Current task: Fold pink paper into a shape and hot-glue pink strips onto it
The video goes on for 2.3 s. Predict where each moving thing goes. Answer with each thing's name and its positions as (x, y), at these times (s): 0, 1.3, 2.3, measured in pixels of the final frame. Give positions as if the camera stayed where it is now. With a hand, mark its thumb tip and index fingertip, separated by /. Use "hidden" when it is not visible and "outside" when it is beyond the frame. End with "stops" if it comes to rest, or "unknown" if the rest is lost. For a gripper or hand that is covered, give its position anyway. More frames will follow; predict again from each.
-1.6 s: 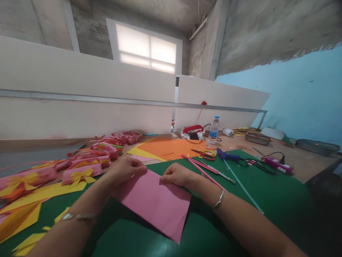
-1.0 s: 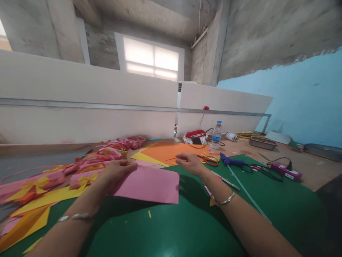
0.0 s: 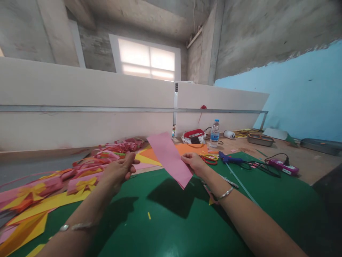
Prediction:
pink paper sheet: (169, 159) (160, 166) (138, 204)
left hand: (139, 155)/(140, 162) (138, 233)/(144, 214) (102, 208)/(99, 207)
right hand: (178, 159)/(181, 161) (181, 170)/(181, 175) (172, 190)/(168, 191)

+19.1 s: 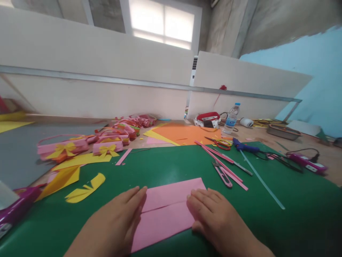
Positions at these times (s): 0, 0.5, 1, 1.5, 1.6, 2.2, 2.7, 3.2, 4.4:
pink paper sheet: (167, 211) (164, 166) (173, 191) (169, 187) (170, 190) (176, 187) (180, 174) (176, 173) (175, 163)
left hand: (141, 207)/(147, 191) (153, 162)/(152, 167) (162, 181)/(165, 167) (149, 176)/(151, 180) (150, 180)/(153, 186) (170, 203)/(174, 170) (163, 174)/(178, 166) (164, 179)/(162, 186) (175, 160)/(174, 160)
right hand: (192, 221)/(188, 202) (186, 160)/(188, 162) (178, 167)/(181, 167) (190, 175)/(183, 173) (191, 179)/(187, 178) (192, 177)/(187, 179) (186, 171)/(187, 174) (189, 169)/(189, 173) (180, 174)/(179, 176)

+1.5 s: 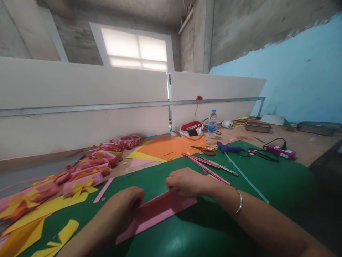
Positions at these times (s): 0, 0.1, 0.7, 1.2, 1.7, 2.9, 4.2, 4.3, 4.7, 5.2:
pink paper sheet: (158, 212) (159, 216) (166, 210) (168, 194) (163, 194) (158, 184) (152, 211) (159, 209) (156, 201) (156, 205)
left hand: (134, 206)/(135, 211) (135, 210)/(139, 216) (159, 232)/(161, 191) (149, 200)/(165, 185) (149, 205)/(149, 215) (155, 182)/(157, 182) unknown
right hand: (179, 191)/(172, 192) (181, 196)/(176, 197) (181, 194)/(177, 197) (173, 188)/(176, 192) (176, 186)/(177, 190) (164, 195)/(164, 198) (174, 173)/(166, 173) (172, 172)/(164, 172) (170, 159)/(167, 167) (165, 177)/(170, 182)

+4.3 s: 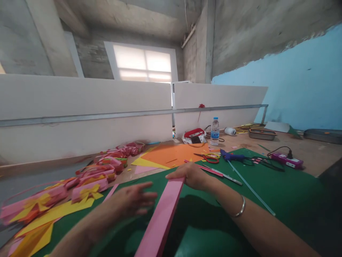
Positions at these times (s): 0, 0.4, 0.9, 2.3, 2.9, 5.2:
pink paper sheet: (161, 216) (159, 208) (159, 211) (166, 191) (163, 188) (149, 209)
right hand: (175, 179)/(166, 179) (173, 166)/(170, 174) (168, 184)/(173, 189) (181, 162)/(180, 160) (171, 175)/(169, 180) (215, 186)/(209, 185)

